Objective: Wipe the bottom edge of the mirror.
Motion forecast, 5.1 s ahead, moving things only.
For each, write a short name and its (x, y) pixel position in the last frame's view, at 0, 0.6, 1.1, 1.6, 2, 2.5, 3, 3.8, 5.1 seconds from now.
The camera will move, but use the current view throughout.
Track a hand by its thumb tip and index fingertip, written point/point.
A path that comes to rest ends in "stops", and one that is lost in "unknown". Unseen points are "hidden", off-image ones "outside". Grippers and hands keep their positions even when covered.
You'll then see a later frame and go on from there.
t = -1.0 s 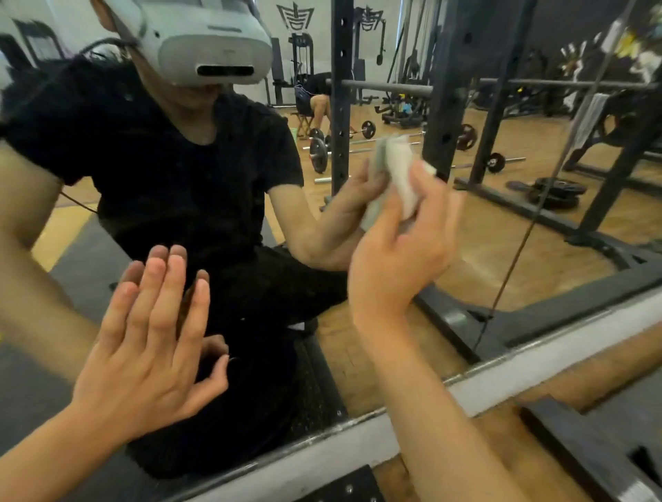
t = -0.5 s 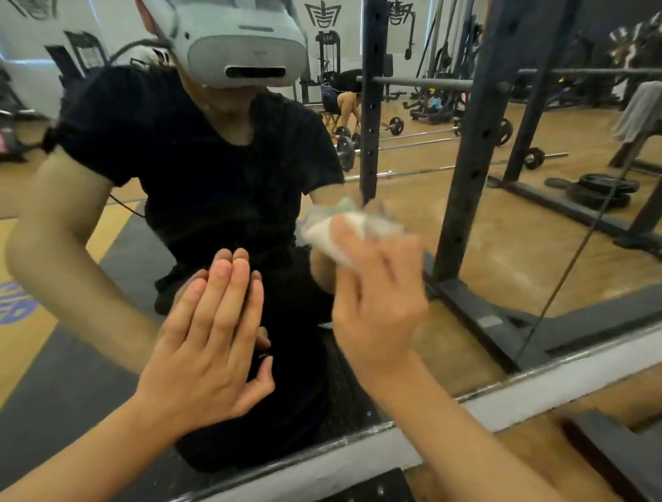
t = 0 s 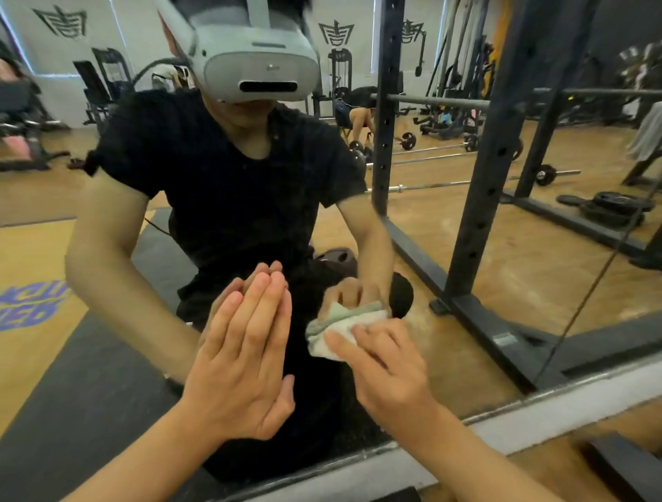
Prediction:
small white cleaning cloth: (345, 333) (383, 66) (504, 66) (515, 93) (610, 119) (410, 253) (426, 451) outside outside
left hand: (295, 356)/(283, 277) (311, 307)/(298, 211) (337, 244)/(303, 145) (357, 263)/(308, 156) (352, 266)/(299, 156) (351, 269)/(305, 162) (402, 487)/(420, 460) outside outside
right hand: (348, 318)/(338, 309) (399, 92)/(385, 68) (521, 84)/(527, 54) (539, 106)/(561, 75) (630, 133)/(632, 107) (431, 260)/(413, 241) (423, 455)/(409, 424) outside outside

